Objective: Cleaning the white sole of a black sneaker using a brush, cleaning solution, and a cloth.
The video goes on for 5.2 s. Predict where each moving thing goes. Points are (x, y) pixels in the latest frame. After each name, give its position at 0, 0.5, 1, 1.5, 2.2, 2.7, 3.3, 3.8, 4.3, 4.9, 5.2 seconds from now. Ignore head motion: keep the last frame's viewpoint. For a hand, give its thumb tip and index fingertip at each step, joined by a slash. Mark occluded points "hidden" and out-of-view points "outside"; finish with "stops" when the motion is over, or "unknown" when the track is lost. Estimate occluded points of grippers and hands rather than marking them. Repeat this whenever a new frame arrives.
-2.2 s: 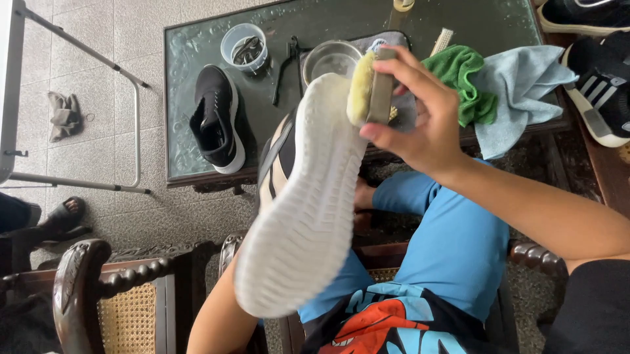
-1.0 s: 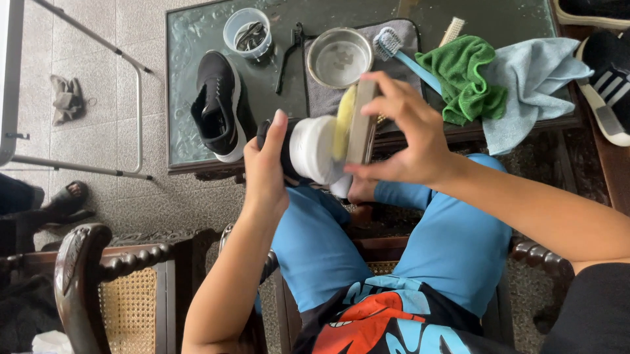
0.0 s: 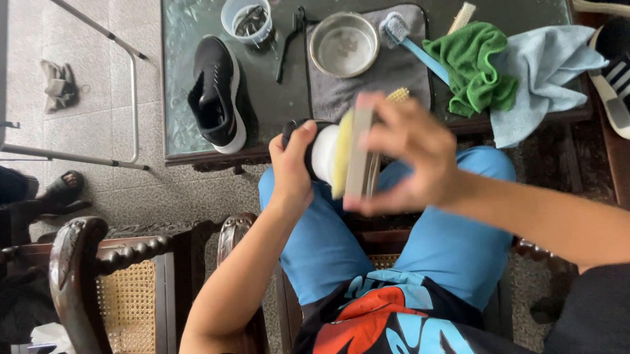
black striped sneaker with white sole: (320, 152) (316, 157) (315, 152) (319, 153) (323, 134) (331, 137) (331, 144) (332, 141) (341, 144) (330, 136) (330, 133)
wooden block brush with yellow bristles: (354, 153) (345, 187) (348, 171) (357, 132) (357, 144) (358, 142) (358, 156) (360, 136) (374, 110) (367, 130) (364, 125)
left hand: (309, 125)/(310, 145) (301, 126)/(317, 129) (302, 124)/(301, 144) (309, 126)/(291, 154) (305, 104)/(300, 131) (312, 102)/(310, 118) (311, 106)/(320, 122) (306, 107)/(316, 121) (303, 107)/(314, 121) (287, 102)/(299, 116) (291, 100)/(304, 114)
right hand: (341, 193)/(366, 132) (341, 218)/(359, 154) (339, 213)/(357, 154) (342, 188)/(358, 128) (349, 199)/(364, 135) (342, 177)/(365, 126) (342, 185)/(367, 130) (343, 184)/(368, 129) (351, 162)/(377, 113) (346, 179)/(369, 131) (345, 177)/(368, 125)

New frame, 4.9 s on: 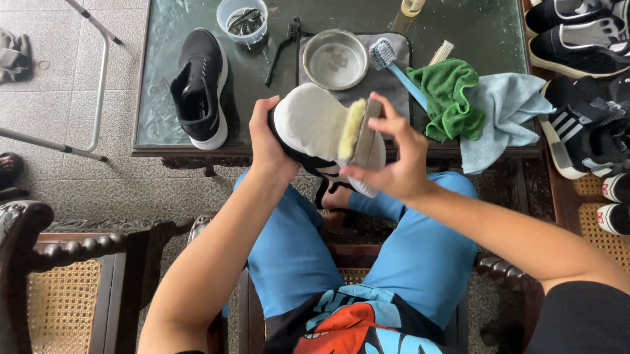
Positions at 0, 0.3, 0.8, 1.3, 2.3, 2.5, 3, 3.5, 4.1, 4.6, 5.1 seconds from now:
black striped sneaker with white sole: (321, 136) (322, 132) (319, 132) (328, 142) (325, 148) (322, 145) (331, 153) (333, 153) (319, 138) (323, 136) (316, 129)
wooden block brush with yellow bristles: (359, 133) (358, 127) (348, 152) (355, 123) (366, 113) (356, 142) (372, 136) (383, 109) (376, 106) (372, 106) (350, 140)
left hand: (282, 97)/(292, 112) (287, 95)/(298, 111) (284, 94)/(296, 109) (300, 103)/(312, 115) (310, 109)/(301, 129) (315, 113)/(303, 136) (331, 123)/(303, 146) (322, 122)/(301, 144) (301, 109)/(311, 116) (284, 99)/(293, 112) (277, 97)/(284, 111)
right hand: (334, 179)/(361, 134) (334, 177)/(362, 128) (336, 190)/(350, 146) (339, 176)/(358, 122) (354, 159)/(373, 95) (352, 172)/(380, 91) (369, 167)/(379, 95) (374, 137)/(395, 84) (369, 138)/(393, 88) (349, 155)/(376, 105) (342, 176)/(362, 128)

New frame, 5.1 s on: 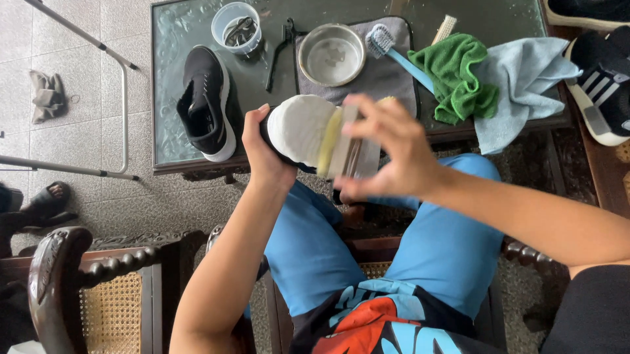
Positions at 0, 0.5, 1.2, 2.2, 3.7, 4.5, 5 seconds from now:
black striped sneaker with white sole: (310, 136) (306, 142) (312, 138) (315, 143) (319, 144) (319, 148) (306, 136)
wooden block brush with yellow bristles: (341, 144) (335, 165) (342, 130) (350, 123) (354, 116) (350, 120) (341, 132)
left hand: (268, 110)/(276, 122) (266, 109)/(278, 119) (274, 115)/(283, 129) (284, 118)/(286, 134) (301, 117)/(299, 147) (282, 114)/(288, 134) (266, 105)/(283, 119)
right hand: (338, 180)/(351, 131) (335, 194)/(342, 142) (336, 173)/(355, 115) (337, 171)/(357, 115) (338, 165)/(364, 108) (337, 160)/(361, 115) (336, 163)/(355, 123)

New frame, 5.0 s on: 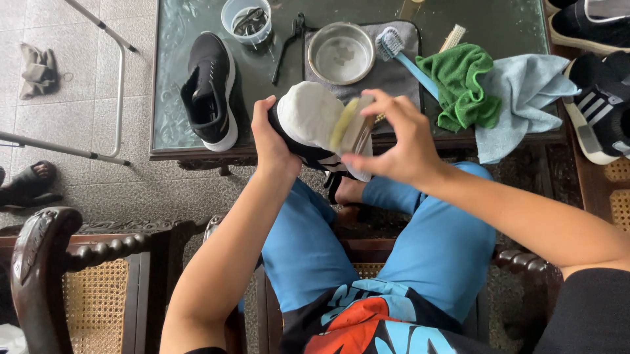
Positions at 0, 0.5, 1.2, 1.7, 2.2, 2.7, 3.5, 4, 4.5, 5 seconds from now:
black striped sneaker with white sole: (315, 128) (317, 124) (324, 131) (326, 141) (320, 135) (319, 138) (315, 127) (316, 126) (312, 118) (307, 116)
wooden block brush with yellow bristles: (352, 126) (353, 123) (364, 110) (359, 115) (348, 152) (350, 137) (354, 135) (368, 111) (348, 139) (351, 136)
left hand: (278, 93)/(293, 108) (278, 89)/(289, 108) (288, 95)/(300, 111) (299, 102)/(308, 118) (305, 104)/(296, 129) (293, 103)/(297, 122) (278, 89)/(290, 106) (274, 85)/(286, 102) (272, 85)/(285, 100) (263, 75)/(279, 89)
right hand: (344, 157)/(367, 118) (342, 157)/(366, 114) (345, 154)/(370, 113) (345, 154)/(375, 108) (344, 183)/(366, 124) (343, 173)/(367, 124) (342, 175)/(361, 127) (350, 151)/(374, 109) (341, 169)/(362, 125) (339, 161)/(359, 117)

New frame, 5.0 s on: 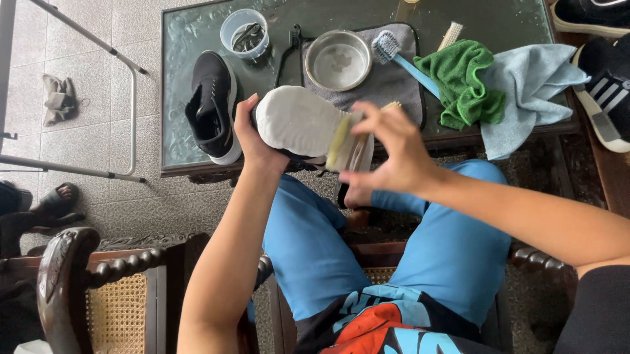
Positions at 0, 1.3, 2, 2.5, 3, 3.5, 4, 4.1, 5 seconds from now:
black striped sneaker with white sole: (303, 126) (300, 116) (304, 115) (304, 115) (295, 113) (305, 118) stops
wooden block brush with yellow bristles: (348, 144) (314, 131) (329, 134) (347, 97) (300, 128) (311, 79) (312, 106) (325, 81) (345, 117)
left hand: (258, 90)/(274, 102) (264, 81)/(273, 100) (272, 79)/(277, 102) (267, 79)/(274, 103) (272, 81)/(277, 105) (274, 85)/(275, 107) (281, 83)/(284, 109) (278, 84)/(282, 110) (271, 85)/(279, 109)
right hand: (337, 169)/(354, 124) (306, 154)/(330, 113) (321, 156)/(346, 119) (328, 123)/(356, 91) (295, 160)/(317, 108) (305, 126)/(315, 75) (310, 144)/(315, 91) (316, 120)/(331, 71) (331, 136)/(353, 104)

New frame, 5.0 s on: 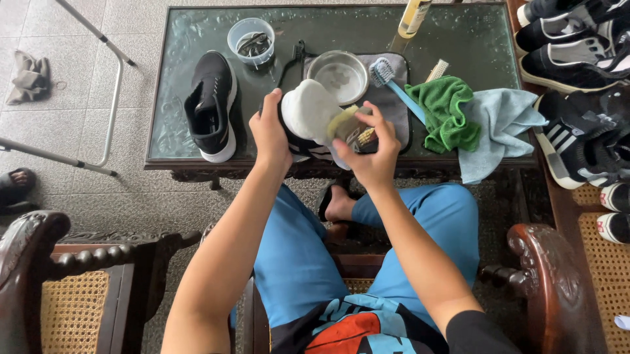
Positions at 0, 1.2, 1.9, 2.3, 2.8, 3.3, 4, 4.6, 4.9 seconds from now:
black striped sneaker with white sole: (312, 120) (308, 116) (306, 118) (309, 116) (308, 117) (307, 116) (308, 114) stops
wooden block brush with yellow bristles: (346, 125) (337, 137) (357, 136) (353, 149) (360, 140) (349, 150) (352, 123) (337, 117) (328, 108)
left hand: (280, 87)/(285, 110) (273, 88)/(281, 109) (268, 90)/(277, 108) (270, 87)/(278, 107) (268, 87)/(277, 106) (267, 86)/(277, 104) (270, 86)/(279, 103) (269, 85)/(279, 103) (276, 86)/(284, 104)
right hand: (332, 141)/(355, 114) (330, 149)/(353, 125) (350, 142)/(366, 130) (340, 167)/(358, 143) (347, 160)/(365, 134) (337, 172)/(354, 145) (339, 149)/(357, 121) (327, 139)/(343, 107) (320, 133)/(335, 96)

